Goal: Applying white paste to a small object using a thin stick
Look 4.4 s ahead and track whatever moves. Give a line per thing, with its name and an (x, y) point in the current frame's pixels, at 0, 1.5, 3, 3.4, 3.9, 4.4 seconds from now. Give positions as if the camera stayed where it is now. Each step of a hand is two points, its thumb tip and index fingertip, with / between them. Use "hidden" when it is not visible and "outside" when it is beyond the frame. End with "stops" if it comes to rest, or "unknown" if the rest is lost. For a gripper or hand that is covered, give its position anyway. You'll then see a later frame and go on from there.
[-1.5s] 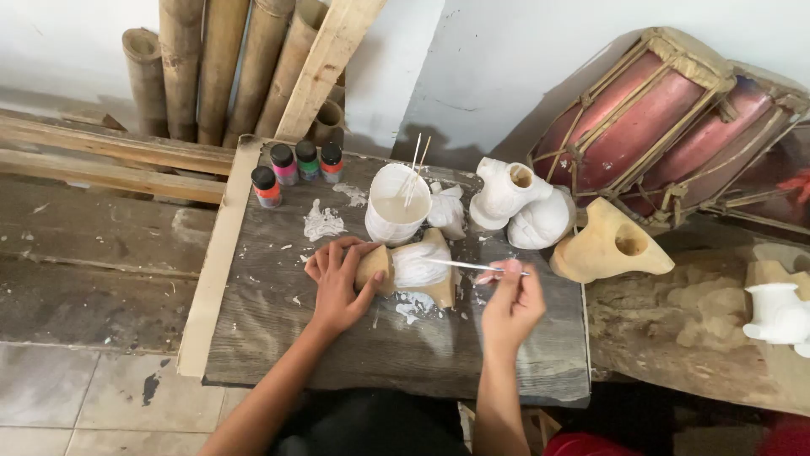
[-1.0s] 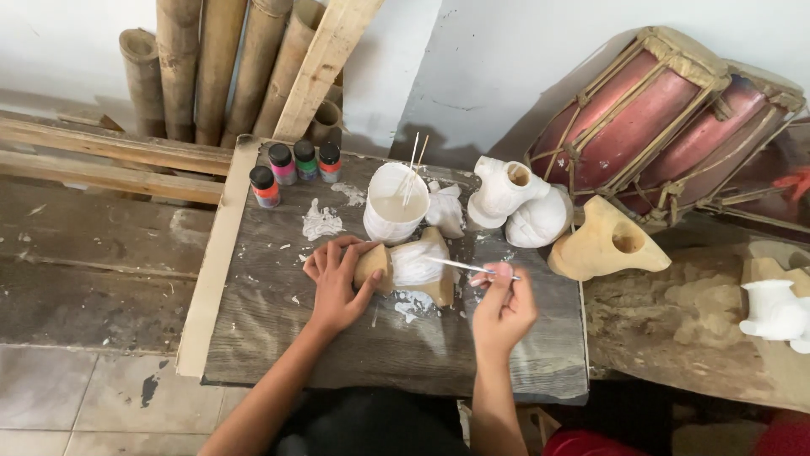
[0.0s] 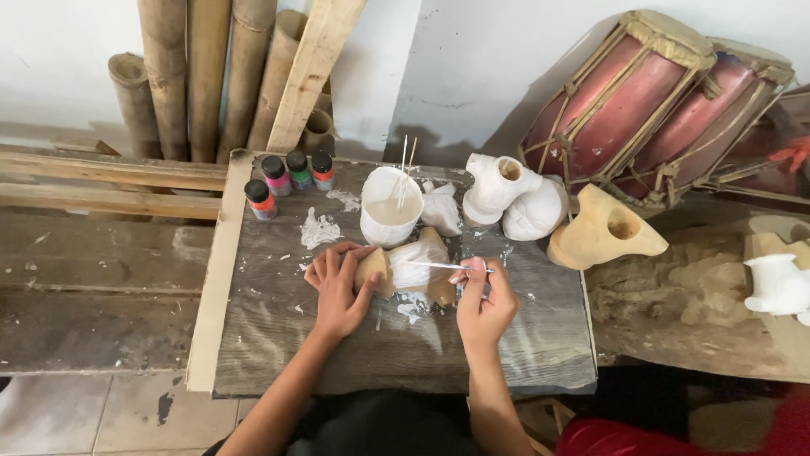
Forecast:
thin white stick brush: (448, 266) (439, 269) (437, 261) (441, 271) (449, 278) (463, 277)
right hand: (479, 258)/(461, 269) (467, 260)/(450, 271) (464, 246)/(449, 267) (471, 258)/(454, 274) (483, 268)/(464, 284) (494, 270)/(474, 281)

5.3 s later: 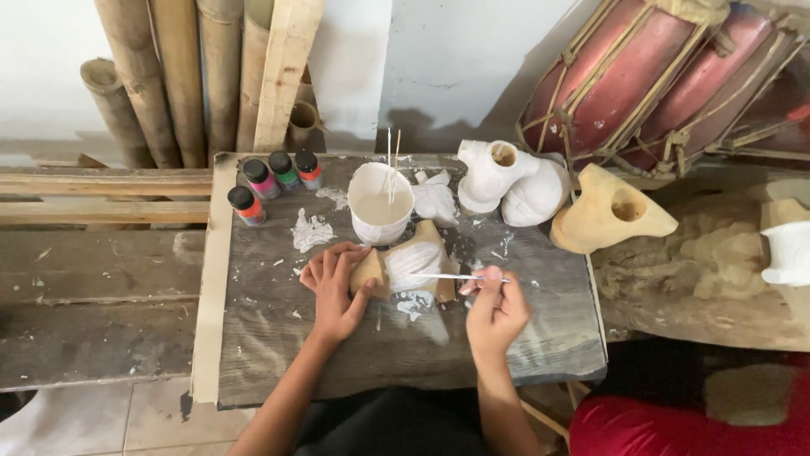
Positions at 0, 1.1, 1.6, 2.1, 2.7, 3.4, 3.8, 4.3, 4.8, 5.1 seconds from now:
thin white stick brush: (463, 277) (487, 272) (476, 276) (480, 271) (485, 268) (454, 284) (444, 290) (439, 290) (448, 288) (478, 284)
right hand: (497, 269)/(474, 279) (529, 269)/(504, 274) (517, 271)/(490, 279) (520, 270)/(495, 275) (530, 267)/(503, 270) (494, 278)/(470, 287) (481, 282)/(458, 292) (476, 280)/(454, 292) (487, 281)/(463, 290) (525, 281)/(498, 289)

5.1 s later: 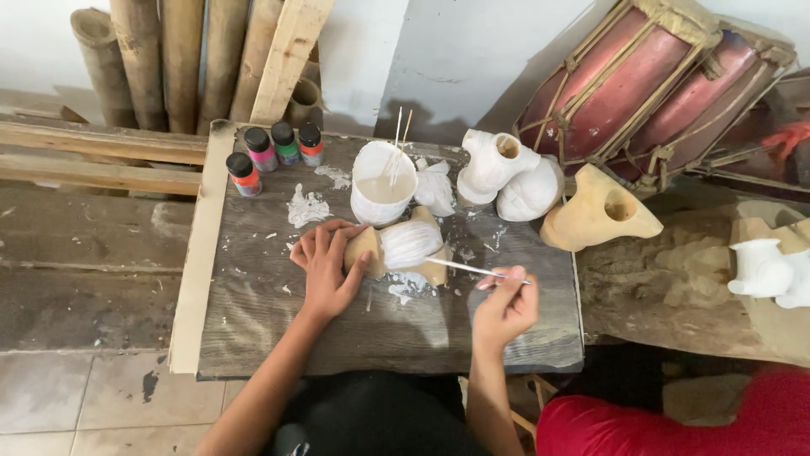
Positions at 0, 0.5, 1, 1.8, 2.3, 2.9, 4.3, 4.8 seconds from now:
thin white stick brush: (476, 270) (493, 251) (491, 212) (379, 175) (444, 182) (453, 245) (417, 233) (412, 236)
left hand: (371, 256)/(364, 229) (370, 261)/(363, 233) (373, 272)/(367, 244) (388, 285)/(365, 248) (386, 293)/(365, 250) (385, 300)/(367, 252) stops
right hand: (522, 269)/(495, 276) (537, 249)/(509, 256) (542, 203)/(514, 214) (375, 178)/(383, 186) (485, 166)/(464, 175) (494, 231)/(474, 243) (440, 204)/(432, 227) (429, 207)/(423, 229)

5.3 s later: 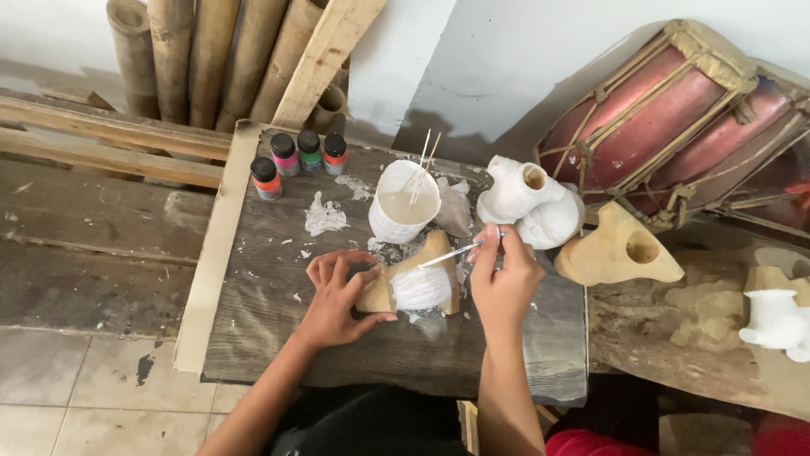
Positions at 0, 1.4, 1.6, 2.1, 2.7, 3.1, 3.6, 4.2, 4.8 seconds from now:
thin white stick brush: (461, 250) (474, 265) (498, 261) (502, 263) (494, 275) (449, 289) (449, 280) (497, 262) (487, 263)
right hand: (491, 226)/(476, 247) (513, 248)/(492, 265) (538, 248)/(512, 265) (546, 251)/(520, 266) (537, 265)/(511, 280) (481, 270)/(461, 293) (482, 261)/(463, 279) (542, 253)/(518, 264) (532, 251)/(506, 264)

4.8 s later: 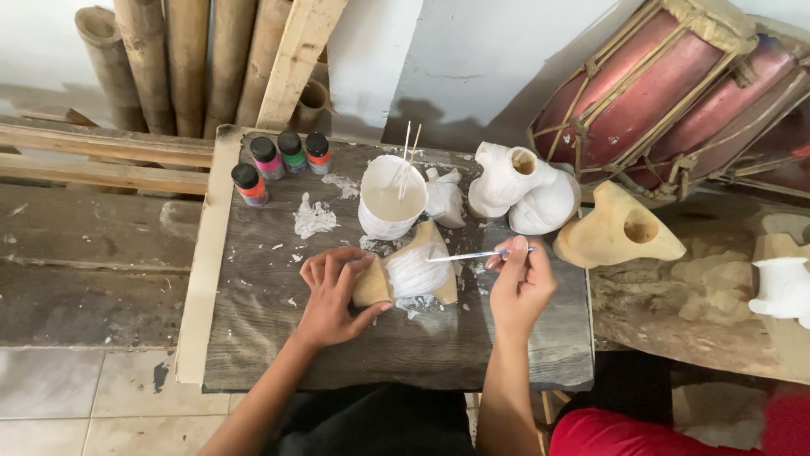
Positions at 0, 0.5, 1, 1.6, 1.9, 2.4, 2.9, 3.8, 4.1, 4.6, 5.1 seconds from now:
thin white stick brush: (480, 255) (505, 250) (503, 248) (469, 251) (479, 252) (502, 254) (500, 259) (467, 265) (480, 250) (426, 197) (428, 217)
white cup of paste with sticks: (392, 198) (392, 198) (392, 198) (392, 198) (392, 198) (392, 198) (392, 198) (392, 198) (392, 198) (392, 195) (403, 218)
left hand: (389, 308)/(373, 261) (389, 305)/(373, 258) (388, 304)/(372, 257) (389, 303)/(372, 258) (388, 303)/(370, 256) (387, 303)/(370, 256) (387, 302)/(369, 255) (388, 300)/(369, 252) (382, 295)/(355, 245) (407, 236)/(329, 153) (413, 248)/(366, 175)
right hand: (524, 239)/(499, 254) (551, 238)/(525, 248) (550, 236)/(525, 247) (510, 231)/(487, 246) (524, 239)/(498, 250) (552, 245)/(525, 252) (547, 254)/(521, 260) (509, 253)/(486, 261) (525, 248)/(502, 252) (440, 198)/(429, 191) (425, 218)/(426, 220)

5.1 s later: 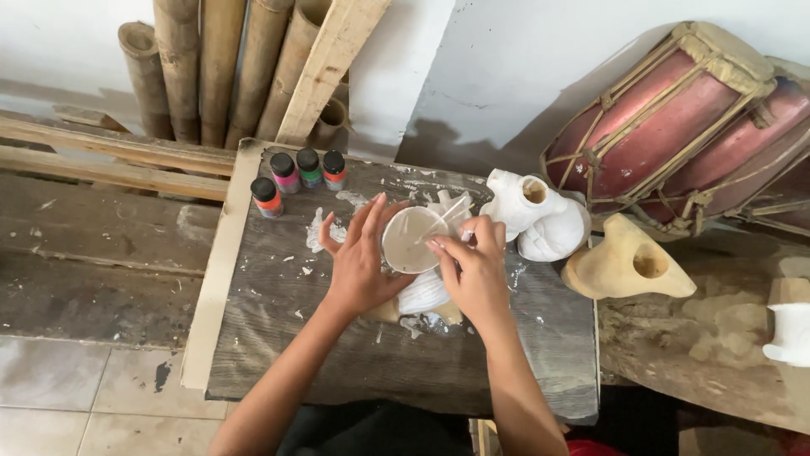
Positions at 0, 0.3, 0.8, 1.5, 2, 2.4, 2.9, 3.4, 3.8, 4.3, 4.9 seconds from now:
thin white stick brush: (437, 242) (437, 242) (433, 239) (465, 233) (487, 298) (489, 304) (483, 303) (461, 311) (457, 310) (480, 305) (470, 308)
white cup of paste with sticks: (413, 241) (414, 242) (406, 237) (402, 223) stops
left hand: (421, 271)/(379, 198) (422, 274)/(385, 198) (414, 269)/(382, 193) (412, 256)/(372, 182) (398, 262)/(357, 199) (380, 287)/(351, 239) (377, 290)/(361, 251) (375, 293)/(367, 262) (372, 291)/(372, 269) stops
right hand: (434, 243)/(435, 245) (431, 244)/(434, 244) (421, 238)/(427, 243) (509, 229)/(495, 230) (533, 290)/(516, 294) (537, 301)/(517, 305) (529, 296)/(508, 305) (500, 301)/(484, 311) (497, 303)/(482, 312) (528, 299)/(507, 306) (509, 298)/(490, 306)

